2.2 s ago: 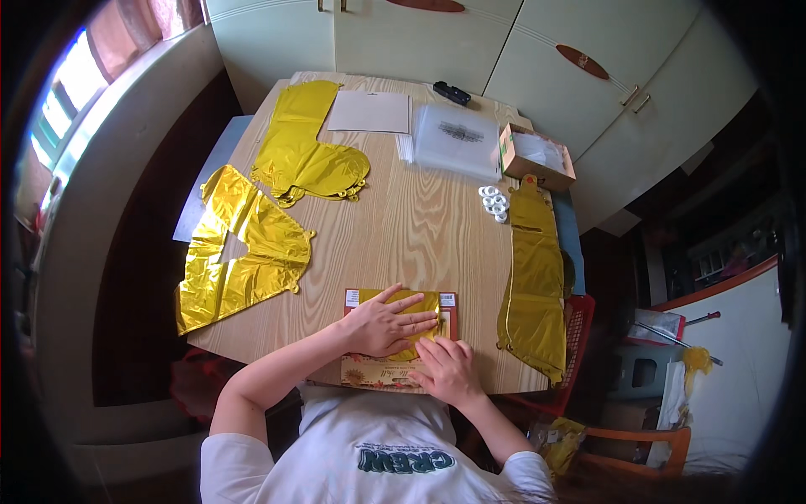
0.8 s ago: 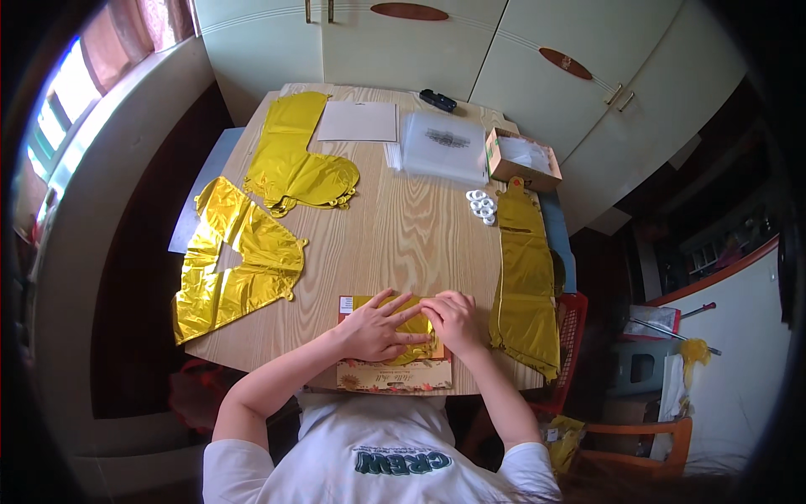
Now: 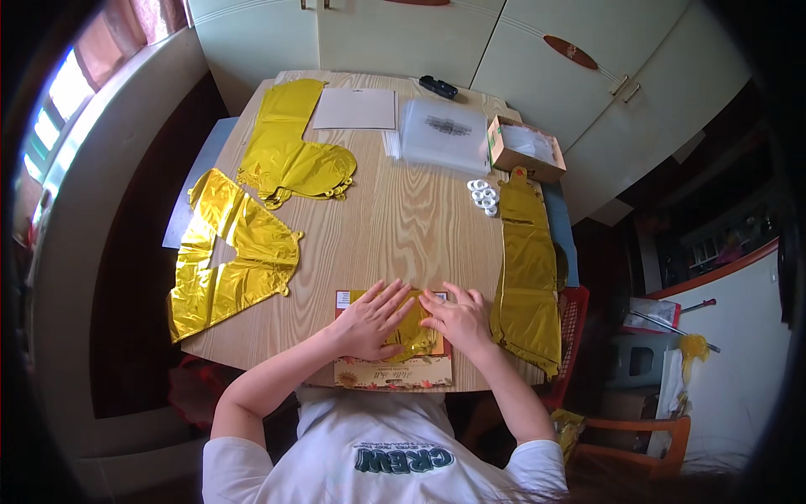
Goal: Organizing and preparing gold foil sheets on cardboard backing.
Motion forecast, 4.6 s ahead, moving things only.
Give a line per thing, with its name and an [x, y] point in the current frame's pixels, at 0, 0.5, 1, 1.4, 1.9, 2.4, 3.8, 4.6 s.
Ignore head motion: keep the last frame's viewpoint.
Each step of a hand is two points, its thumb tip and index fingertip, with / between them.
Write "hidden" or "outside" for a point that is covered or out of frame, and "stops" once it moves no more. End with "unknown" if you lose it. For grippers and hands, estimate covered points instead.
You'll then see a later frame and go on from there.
FALL printed cardboard backing card: [394, 340] [394, 343] [393, 344] [391, 343] [393, 346] [392, 348] [489, 295] [489, 296]
left hand: [404, 341]/[414, 298] [389, 333]/[396, 296] [379, 338]/[370, 289] [372, 325]/[357, 278] [412, 330]/[429, 297] [413, 333]/[432, 304] [411, 343]/[435, 313] [412, 345]/[432, 315]
right hand: [422, 323]/[422, 298] [408, 337]/[425, 297] [414, 350]/[425, 296] [414, 349]/[424, 296] [408, 358]/[420, 322] [391, 393]/[393, 386] [482, 337]/[483, 331] [416, 342]/[424, 297]

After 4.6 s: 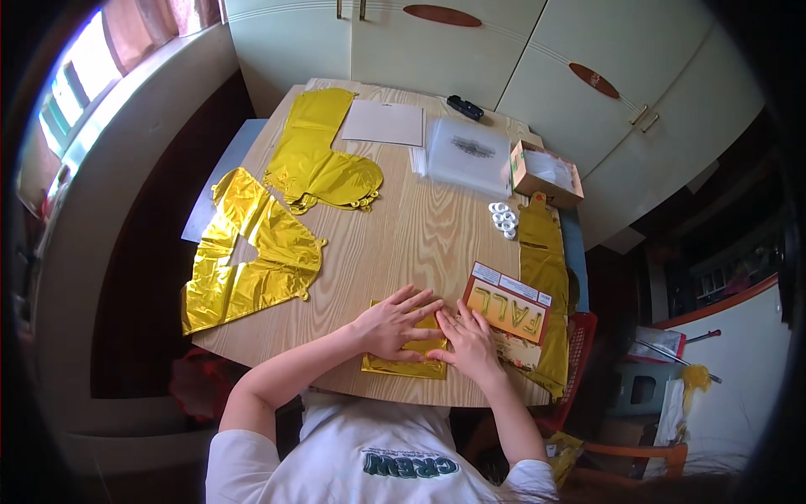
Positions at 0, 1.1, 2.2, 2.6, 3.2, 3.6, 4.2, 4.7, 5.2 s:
folded gold foil balloon: [405, 341] [380, 370] [343, 338] [386, 340] [388, 335] [389, 337] [386, 337] [354, 356] [334, 370]
FALL printed cardboard backing card: [504, 315] [504, 315] [408, 332] [400, 339] [402, 337] [400, 338] [400, 338] [367, 353] [347, 362]
left hand: [424, 357]/[446, 330] [373, 406]/[392, 382] [312, 333]/[333, 326] [363, 333]/[377, 331] [355, 332]/[354, 304] [379, 368]/[386, 310] [362, 377]/[377, 303] [326, 401]/[325, 400] [321, 393]/[331, 387]
right hand: [428, 355]/[439, 312] [420, 387]/[437, 339] [440, 327]/[447, 303] [414, 344]/[424, 312] [398, 361]/[412, 308] [398, 371]/[412, 308] [401, 378]/[414, 309] [382, 389]/[364, 322] [377, 293]/[367, 254]

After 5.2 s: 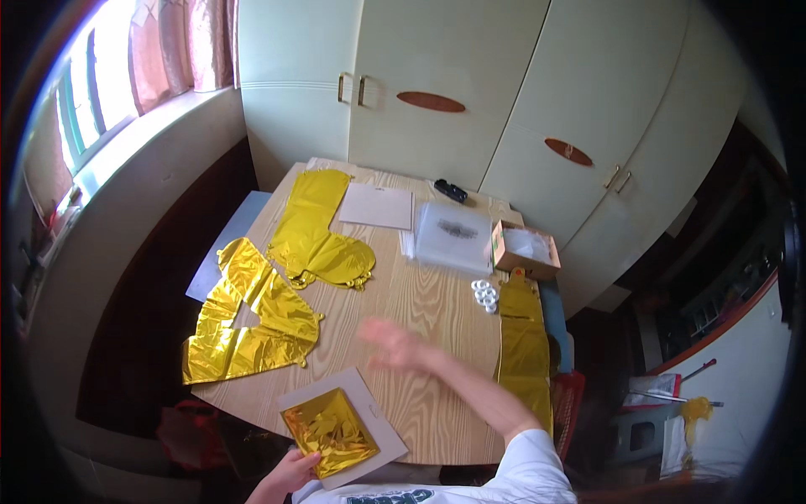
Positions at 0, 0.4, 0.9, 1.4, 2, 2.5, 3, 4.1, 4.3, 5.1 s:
folded gold foil balloon: [330, 432] [313, 415] [324, 403] [354, 403] [360, 408] [363, 409] [344, 401] [347, 395] [352, 397] [360, 395]
FALL printed cardboard backing card: [343, 426] [326, 405] [338, 396] [368, 396] [374, 403] [377, 405] [355, 395] [357, 388] [359, 390] [366, 389]
clear plastic bag with warning text: hidden [457, 236] [457, 241] [421, 307] [411, 332] stops
left hand: [317, 452]/[327, 448] [308, 444]/[317, 440] [314, 432]/[322, 429] [339, 430]/[351, 424] [349, 428]/[361, 423] [349, 430]/[360, 425] [341, 422]/[350, 415] [344, 420]/[353, 416] [349, 420]/[359, 417] [358, 418]/[370, 412]
right hand: [374, 364]/[365, 329] [447, 247]/[455, 231] [457, 234]/[462, 230] [404, 306]/[409, 280] [390, 356]/[390, 321] [405, 363]/[396, 347] [409, 372]/[406, 367] [422, 378]/[417, 375] [415, 385]/[411, 381] [392, 364]/[393, 362]

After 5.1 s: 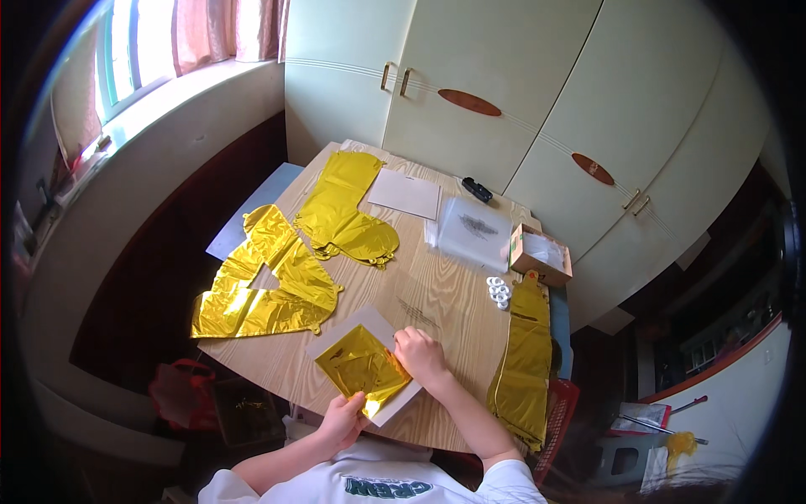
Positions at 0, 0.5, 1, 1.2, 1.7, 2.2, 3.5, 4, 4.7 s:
folded gold foil balloon: [364, 369] [362, 365] [359, 364] [359, 362] [361, 363] [357, 371] [353, 403] [352, 394] [360, 395]
FALL printed cardboard backing card: [370, 364] [369, 359] [365, 357] [367, 356] [371, 357] [372, 365] [362, 396] [359, 388] [366, 389]
clear plastic bag with warning text: [419, 315] [417, 311] [410, 311] [407, 313] [406, 319] [397, 336] [371, 379] stops
left hand: [359, 391]/[371, 387] [359, 389]/[370, 386] [355, 385]/[365, 383] [359, 386]/[370, 383] [364, 385]/[375, 382] [364, 393]/[368, 382] [341, 432]/[345, 430] stops
right hand: [399, 343]/[400, 341] [406, 341]/[405, 341] [418, 342]/[416, 344] [409, 351]/[408, 351] [395, 345]/[395, 345] [382, 368]/[383, 369] [365, 404]/[366, 398] [354, 412]/[354, 409] [358, 422]/[355, 413]

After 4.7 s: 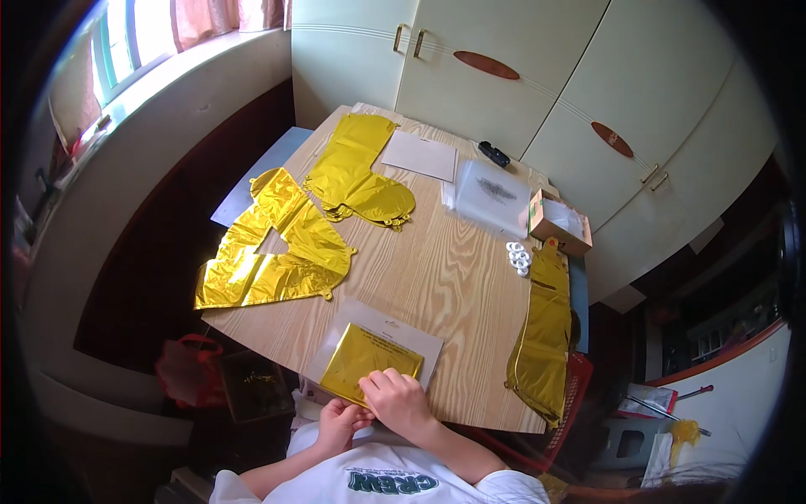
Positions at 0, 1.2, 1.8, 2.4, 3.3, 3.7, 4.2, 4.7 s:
folded gold foil balloon: [373, 365] [382, 354] [380, 352] [390, 341] stops
FALL printed cardboard backing card: [379, 359] [383, 349] [381, 348] [390, 340] stops
left hand: [359, 405]/[360, 401] [362, 402]/[372, 406] [364, 402]/[376, 406] [376, 352]/[382, 320] [392, 371]/[387, 313] [394, 374]/[388, 315] [376, 377]/[387, 345] [365, 368]/[371, 357]
right hand: [370, 395]/[367, 385] [369, 392]/[364, 371] [360, 386]/[364, 366] [394, 366]/[399, 331] [388, 365]/[400, 323] [384, 374]/[399, 325] [389, 377]/[399, 335] [399, 379]/[400, 365]

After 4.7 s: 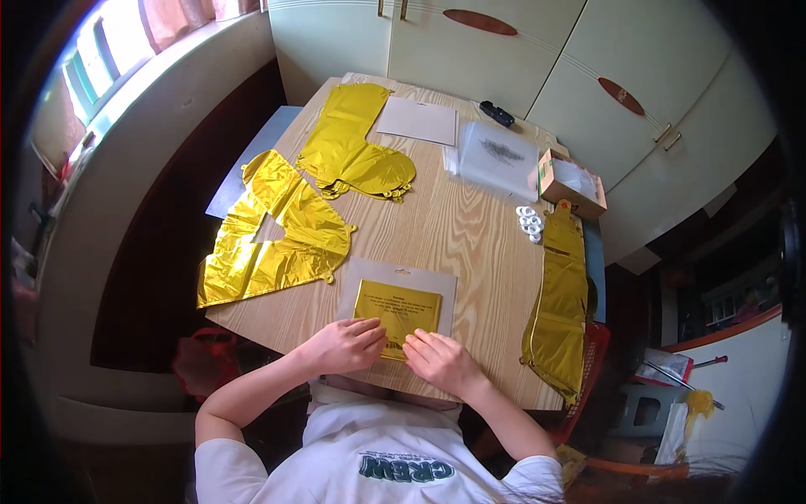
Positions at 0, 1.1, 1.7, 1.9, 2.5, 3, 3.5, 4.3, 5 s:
folded gold foil balloon: [395, 321] [397, 320] [410, 299] [421, 291] [434, 280] [429, 280] [432, 285] [417, 289] hidden
FALL printed cardboard backing card: [395, 320] [397, 320] [410, 299] [421, 291] [431, 282] [428, 284] [431, 288] [415, 286] hidden
clear plastic bag with warning text: [395, 320] [397, 320] [410, 299] [424, 291] [434, 283] [429, 284] [432, 288] [417, 287] hidden
small white ribbon roll: hidden hidden hidden hidden [532, 232] [435, 303] hidden hidden hidden
left hand: [374, 352]/[380, 339] [374, 351]/[383, 335] [384, 318]/[393, 300] [393, 306]/[400, 293] [408, 292]/[411, 283] [411, 292]/[412, 284] [409, 300]/[414, 289] [409, 331]/[409, 298] unknown
right hand: [410, 361]/[410, 346] [416, 356]/[413, 345] [453, 313]/[451, 303] [520, 244]/[522, 241] [531, 235]/[534, 234] [451, 306]/[452, 300] [412, 349]/[424, 310] [455, 323]/[449, 307] [445, 174]/[456, 173]

